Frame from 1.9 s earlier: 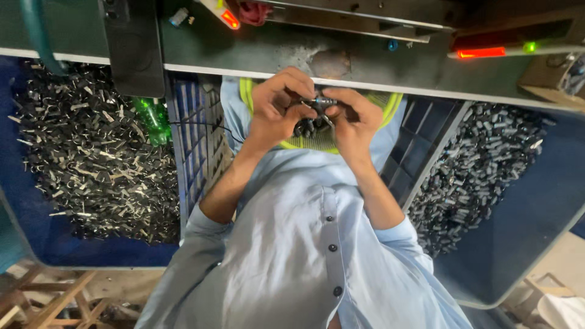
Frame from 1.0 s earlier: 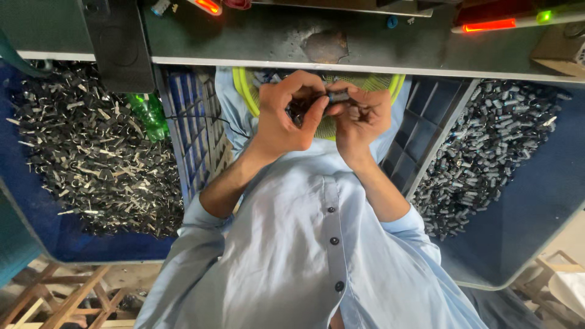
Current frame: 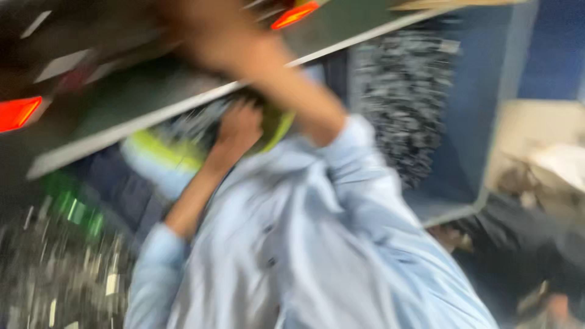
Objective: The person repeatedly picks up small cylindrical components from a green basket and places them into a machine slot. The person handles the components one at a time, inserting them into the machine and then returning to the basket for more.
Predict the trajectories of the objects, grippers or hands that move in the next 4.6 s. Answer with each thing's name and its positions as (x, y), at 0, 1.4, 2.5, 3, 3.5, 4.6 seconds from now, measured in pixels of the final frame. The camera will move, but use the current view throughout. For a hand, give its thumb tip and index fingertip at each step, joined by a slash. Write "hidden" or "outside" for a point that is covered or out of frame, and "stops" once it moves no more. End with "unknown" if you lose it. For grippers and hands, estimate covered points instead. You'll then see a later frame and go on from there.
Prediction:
bunch of black metal-tipped clips: hidden (136, 128) hidden hidden hidden (197, 161)
left hand: (263, 118)/(267, 105) (157, 121)/(149, 120) unknown
right hand: (171, 18)/outside (178, 117)/(175, 106) unknown

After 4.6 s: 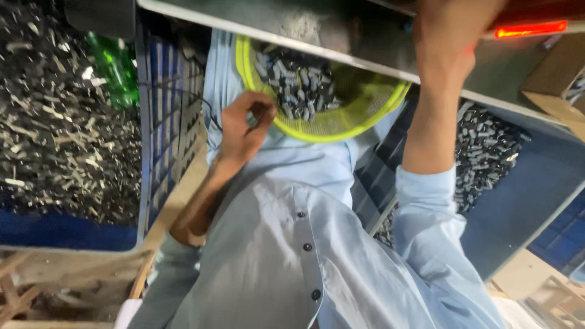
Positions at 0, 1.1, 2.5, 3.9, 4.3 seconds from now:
bunch of black metal-tipped clips: (257, 111) (264, 121) (291, 112) (280, 110) (263, 118)
left hand: (268, 112)/(266, 107) (276, 116)/(276, 113) (300, 122)/(297, 116) (267, 96)/(284, 109) (284, 122)/(277, 108)
right hand: (433, 10)/outside (308, 76)/(316, 68) (324, 121)/(331, 112) outside (295, 121)/(297, 117)

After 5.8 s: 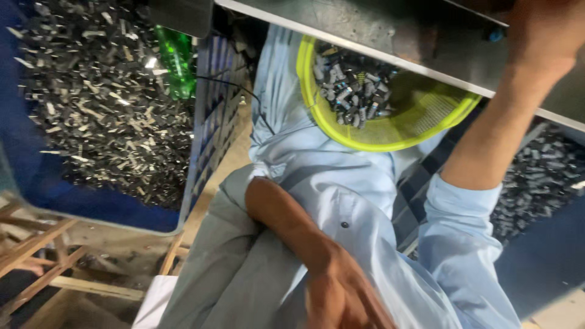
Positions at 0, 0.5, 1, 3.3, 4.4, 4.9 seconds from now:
gray cylindrical component with blue end: hidden hidden hidden (330, 124) (406, 107) hidden
left hand: outside (373, 264)/(366, 271) (350, 319)/(337, 319) (309, 126)/(312, 129) (241, 129)/(248, 106) (346, 105)/(346, 97)
right hand: outside (345, 99)/(342, 89) (356, 73)/(360, 67) unknown

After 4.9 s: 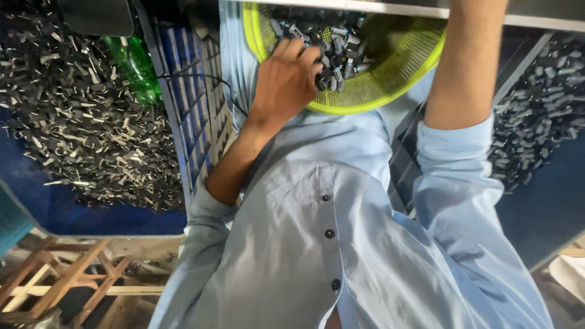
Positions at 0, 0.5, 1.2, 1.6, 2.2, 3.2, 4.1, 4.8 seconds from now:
gray cylindrical component with blue end: hidden hidden (351, 82) (384, 64) (406, 65) hidden hidden hidden
gray cylindrical component with blue end: hidden hidden hidden hidden hidden (293, 65) (349, 40) hidden
left hand: (317, 66)/(315, 57) (307, 61)/(302, 58) (333, 83)/(330, 74) (135, 92)/(205, 110) (327, 73)/(333, 66) (300, 74)/(290, 60) (288, 69)/(292, 61) (290, 84)/(297, 94)

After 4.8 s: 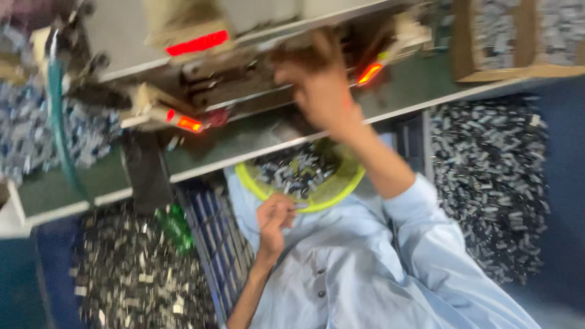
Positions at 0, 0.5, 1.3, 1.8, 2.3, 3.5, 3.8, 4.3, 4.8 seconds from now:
gray cylindrical component with blue end: (299, 206) (289, 193) (299, 177) hidden hidden hidden hidden hidden hidden
left hand: (280, 204)/(289, 210) (283, 198)/(277, 193) (274, 203)/(276, 192) (226, 232)/(257, 220) (292, 186)/(288, 185) (313, 189)/(307, 184) (302, 191)/(297, 183) (289, 189)/(292, 185) (288, 182)/(284, 178)
right hand: (306, 89)/(290, 82) (292, 202)/(291, 193) (299, 179)/(309, 169) (305, 60)/(299, 53) unknown

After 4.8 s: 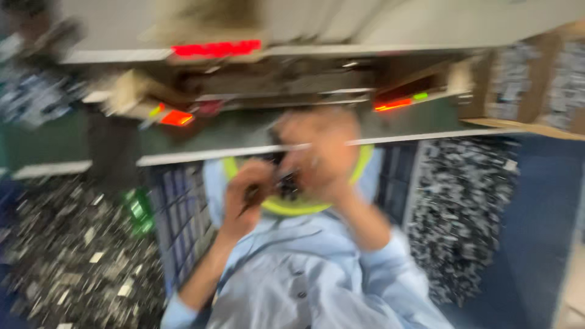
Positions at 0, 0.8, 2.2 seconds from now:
left hand: (271, 186)/(269, 182) (254, 200)/(257, 188) (288, 179)/(285, 164)
right hand: (295, 148)/(292, 145) (274, 183)/(281, 176) (368, 205)/(370, 194)

